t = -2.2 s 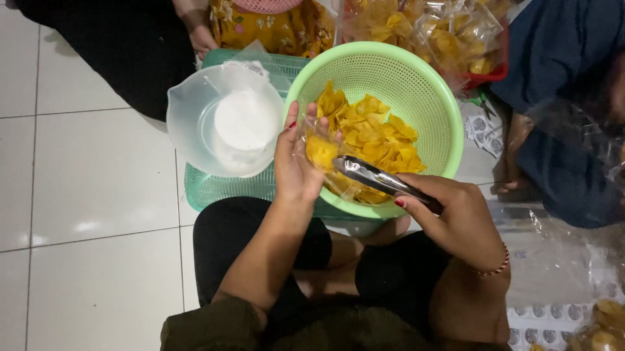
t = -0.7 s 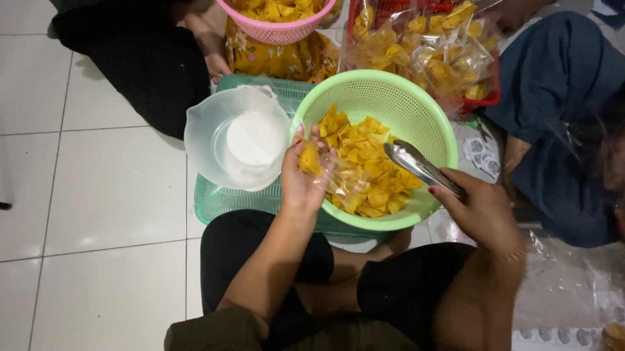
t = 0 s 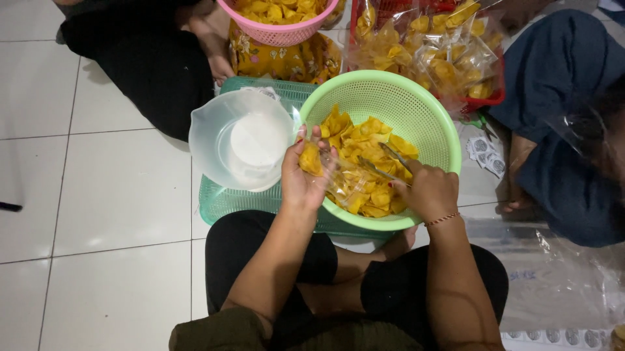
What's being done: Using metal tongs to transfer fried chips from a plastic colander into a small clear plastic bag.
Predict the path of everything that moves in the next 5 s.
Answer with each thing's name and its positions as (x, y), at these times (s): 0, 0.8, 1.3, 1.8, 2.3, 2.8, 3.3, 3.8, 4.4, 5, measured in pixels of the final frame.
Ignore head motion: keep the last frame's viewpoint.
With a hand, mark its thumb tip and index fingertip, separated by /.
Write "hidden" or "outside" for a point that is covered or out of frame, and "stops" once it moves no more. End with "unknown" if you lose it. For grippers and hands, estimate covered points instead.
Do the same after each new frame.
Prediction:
metal tongs: (393, 167) (405, 158) (377, 172) (398, 164) (365, 168) (397, 164) (397, 161) (418, 194) (386, 193) (414, 169)
small clear plastic bag of chips: (316, 162) (305, 157) (278, 147) (281, 147) (282, 147) (282, 147) (283, 147) (299, 153) (304, 158) (293, 154)
left hand: (301, 142)/(301, 131) (292, 137)/(295, 120) (263, 131)/(268, 113) (265, 132)/(271, 113) (266, 131)/(272, 113) (267, 131)/(273, 114) (268, 132)/(272, 113) (284, 138)/(288, 119) (284, 141)/(295, 125) (261, 133)/(265, 116)
right hand: (395, 184)/(409, 166) (411, 178)/(423, 165) (381, 192)/(388, 172) (411, 183)/(413, 171) (370, 185)/(380, 168) (409, 180)/(410, 171) (410, 179)/(410, 165) (434, 216)/(427, 192) (401, 213)/(403, 187) (422, 195)/(428, 170)

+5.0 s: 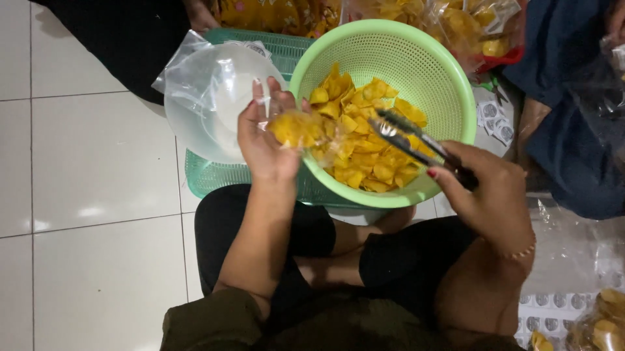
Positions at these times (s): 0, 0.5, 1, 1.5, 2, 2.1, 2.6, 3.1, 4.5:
metal tongs: (422, 145) (377, 142) (445, 159) (386, 169) (373, 166) (373, 165) (429, 151) (386, 142) (392, 141)
small clear plastic bag of chips: (288, 128) (283, 118) (289, 118) (305, 128) (312, 132) (316, 132) (302, 126) stops
left hand: (252, 103)/(256, 83) (252, 102)/(263, 82) (261, 104)/(268, 84) (276, 111)/(287, 92) (290, 115)/(298, 99) (300, 117)/(306, 101) (277, 109)/(280, 92) (269, 107)/(275, 89) (270, 104)/(279, 85)
right hand: (430, 174)/(438, 146) (384, 163)/(396, 149) (460, 186)/(459, 158) (402, 192)/(411, 165) (392, 188)/(396, 167) (388, 185)/(395, 166) (433, 181)/(452, 147) (384, 169)/(407, 134) (397, 164)/(408, 139)

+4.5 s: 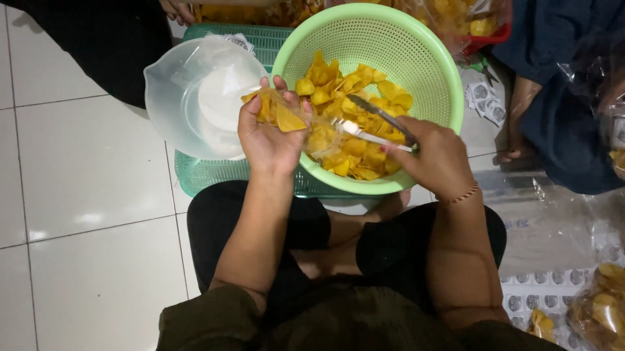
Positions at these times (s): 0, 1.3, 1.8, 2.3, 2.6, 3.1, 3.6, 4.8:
metal tongs: (381, 128) (378, 124) (410, 158) (366, 147) (365, 142) (388, 152) (373, 151) (380, 136)
small clear plastic bag of chips: (287, 115) (285, 114) (293, 118) (311, 122) (315, 125) (299, 120) (315, 124) (283, 110)
left hand: (255, 98)/(262, 78) (252, 98)/(259, 77) (265, 102)/(266, 81) (286, 107)/(289, 87) (303, 114)/(306, 94) (278, 106)/(278, 82) (299, 111)/(300, 86) (251, 97)/(254, 74)
right hand: (388, 151)/(397, 124) (395, 146)/(396, 131) (430, 181)/(424, 155) (384, 173)/(391, 144) (378, 161)/(388, 143) (404, 172)/(411, 148) (386, 169)/(388, 147) (393, 147)/(398, 145)

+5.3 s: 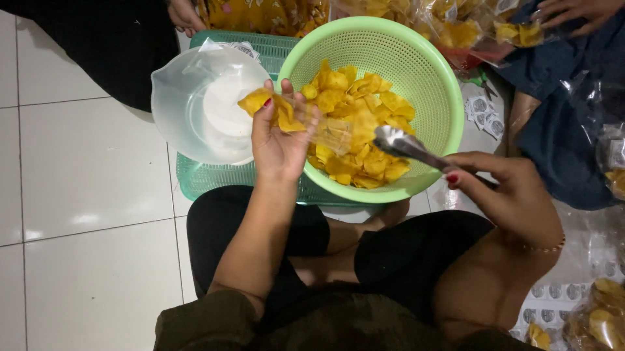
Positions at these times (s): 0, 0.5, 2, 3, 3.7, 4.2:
metal tongs: (430, 158) (427, 164) (371, 152) (397, 123) (409, 144) (408, 168)
small clear plastic bag of chips: (294, 115) (298, 116) (313, 121) (327, 124) (331, 130) (330, 130)
left hand: (271, 106)/(268, 83) (277, 107)/(271, 84) (320, 114)/(316, 91) (333, 121)/(346, 112) (334, 124)/(350, 115) (321, 116)/(341, 110)
right hand: (452, 180)/(445, 161) (449, 189)/(446, 164) (388, 173)/(390, 155) (365, 163)/(377, 133) (376, 163)/(376, 139) (376, 181)/(371, 157)

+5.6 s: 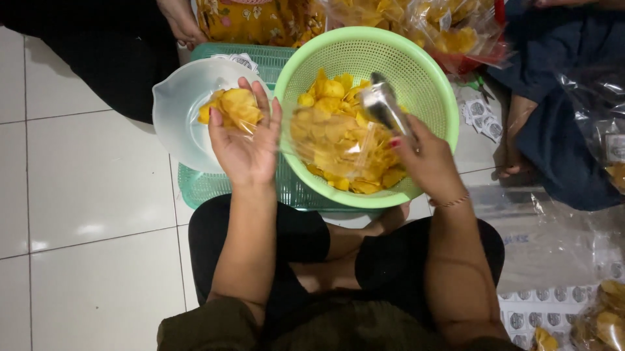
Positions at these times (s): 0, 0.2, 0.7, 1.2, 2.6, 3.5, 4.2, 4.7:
metal tongs: (393, 113) (369, 131) (379, 139) (377, 136) (426, 123) (404, 161) (420, 127) (393, 145)
small clear plastic bag of chips: (283, 125) (283, 125) (282, 126) (281, 125) (270, 123) (290, 127) (296, 129) (291, 127)
left hand: (211, 111)/(226, 93) (213, 113)/(230, 96) (212, 112)/(230, 96) (212, 110)/(229, 96) (203, 116)/(212, 96) (239, 114)/(249, 96) (224, 113)/(237, 93) (216, 112)/(236, 95)
right hand: (393, 141)/(403, 116) (372, 157)/(394, 121) (391, 154)/(389, 140) (389, 157)/(394, 140) (444, 149)/(433, 133) (428, 182)/(413, 163) (430, 150)/(435, 130) (405, 164)/(413, 146)

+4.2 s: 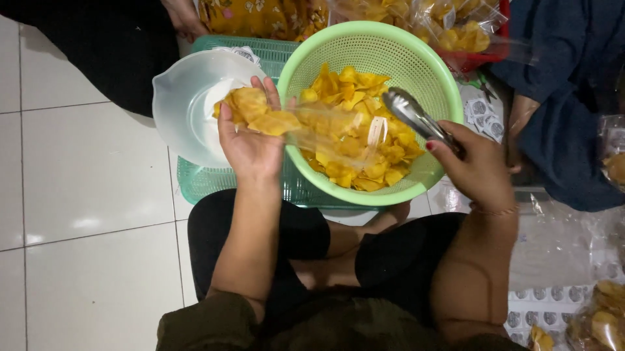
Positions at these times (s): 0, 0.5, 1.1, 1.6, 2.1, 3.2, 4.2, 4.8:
metal tongs: (424, 124) (395, 141) (407, 123) (393, 134) (387, 134) (420, 166) (421, 157) (419, 119)
right hand: (434, 147)/(439, 127) (407, 161)/(415, 143) (418, 145)/(423, 124) (403, 155)/(410, 130) (399, 151)/(397, 130) (437, 188)/(432, 160) (427, 186)/(429, 134) (429, 140)/(434, 125)

